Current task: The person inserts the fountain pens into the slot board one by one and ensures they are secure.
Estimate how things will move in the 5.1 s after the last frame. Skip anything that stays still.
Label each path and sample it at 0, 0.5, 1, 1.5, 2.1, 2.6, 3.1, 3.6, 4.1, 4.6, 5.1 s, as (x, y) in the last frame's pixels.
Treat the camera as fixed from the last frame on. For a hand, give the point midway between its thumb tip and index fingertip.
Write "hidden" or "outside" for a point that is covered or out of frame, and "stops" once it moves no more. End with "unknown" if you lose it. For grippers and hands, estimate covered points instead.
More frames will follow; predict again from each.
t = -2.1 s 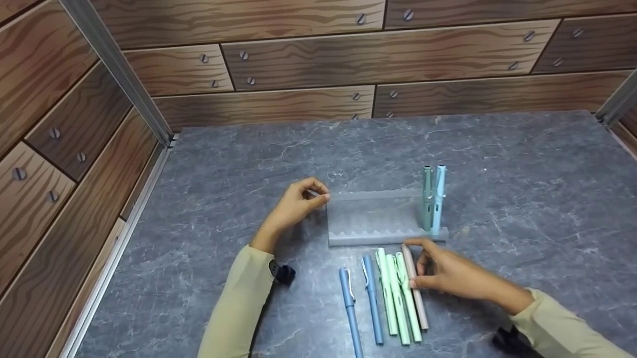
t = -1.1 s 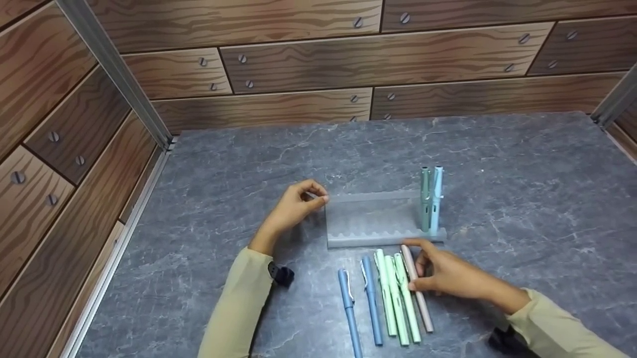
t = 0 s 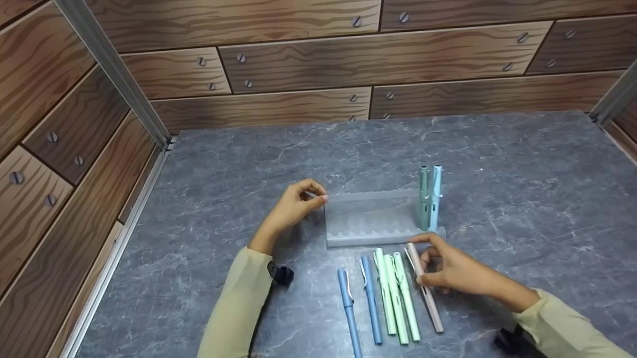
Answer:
dusty pink fountain pen: (425, 287) (432, 280) (434, 278) (435, 279) (430, 277) (429, 268) (428, 264) (426, 257) (426, 249) (426, 242) (426, 231)
right hand: (418, 264) (419, 260) (420, 258) (421, 256) (421, 255) (423, 245) (426, 241) (426, 234) (427, 227) (426, 220) (427, 210)

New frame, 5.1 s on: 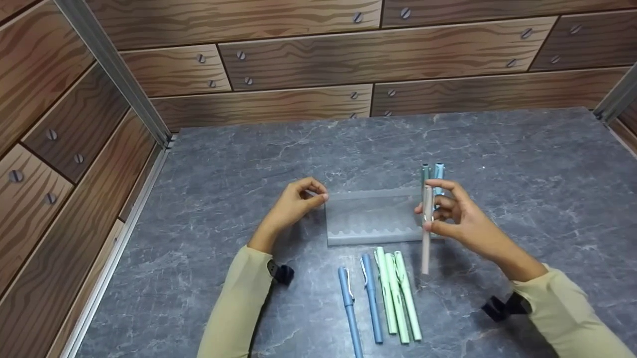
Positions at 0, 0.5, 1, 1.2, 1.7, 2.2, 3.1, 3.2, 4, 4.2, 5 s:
dusty pink fountain pen: (427, 230) (425, 226) (422, 219) (421, 213) (417, 208) (419, 201) stops
right hand: (429, 209) (425, 206) (426, 201) (426, 197) (425, 192) stops

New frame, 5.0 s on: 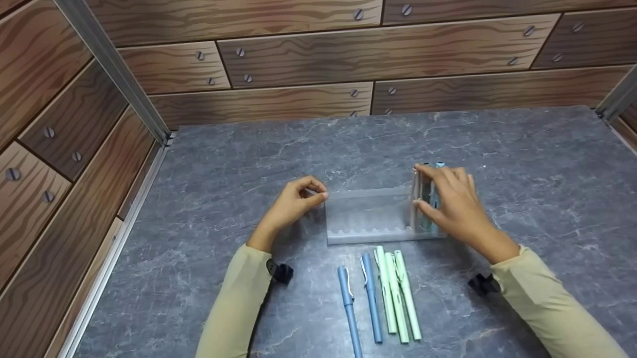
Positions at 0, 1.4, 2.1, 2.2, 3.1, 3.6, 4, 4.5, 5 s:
right hand: (423, 190) (422, 186) (413, 213) (412, 217) (404, 257) (404, 263) (402, 266) (402, 268) (407, 265)

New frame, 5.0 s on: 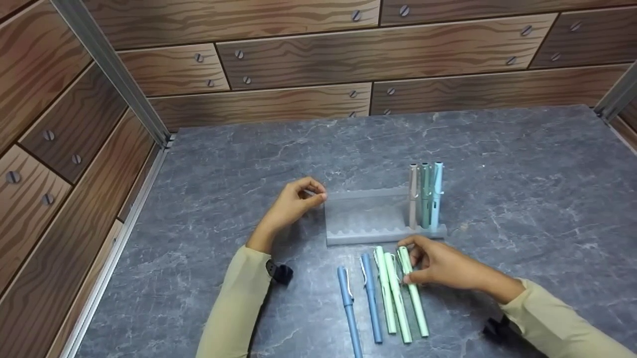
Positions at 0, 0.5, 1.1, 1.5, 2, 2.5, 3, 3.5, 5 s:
mint green fountain pen: (414, 291) (415, 289) (416, 279) (418, 267) (417, 255) (418, 238) (415, 224) (413, 216) (406, 194)
right hand: (407, 265) (406, 262) (408, 254) (413, 242) (413, 231) (416, 215) (414, 204) (413, 197) (413, 177)

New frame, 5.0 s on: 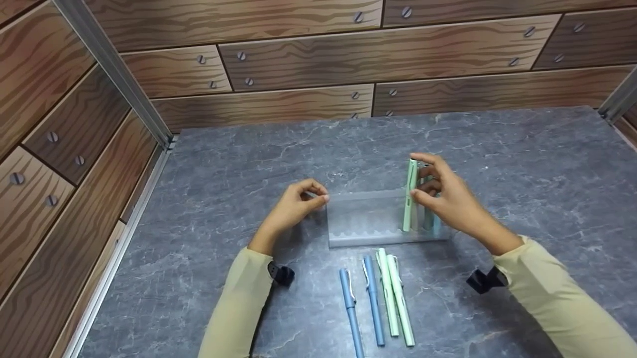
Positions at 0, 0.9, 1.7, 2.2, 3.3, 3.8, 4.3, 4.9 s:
right hand: (416, 179) (412, 186) (408, 192) (409, 194) (408, 188) (409, 187) (411, 188) (409, 203)

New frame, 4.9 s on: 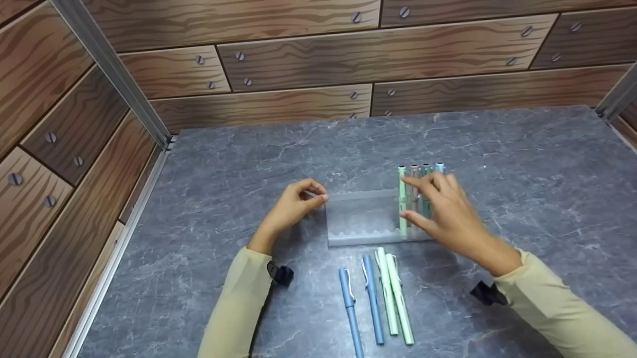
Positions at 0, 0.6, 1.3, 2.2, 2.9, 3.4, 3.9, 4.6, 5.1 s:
mint green fountain pen: (399, 299) (399, 299) (399, 299) (398, 300) (395, 299) (395, 299) (400, 296) (408, 292) (409, 286)
right hand: (407, 202) (403, 236) (400, 264) (396, 270) (392, 269) (393, 270) (394, 268) (399, 264) (401, 258)

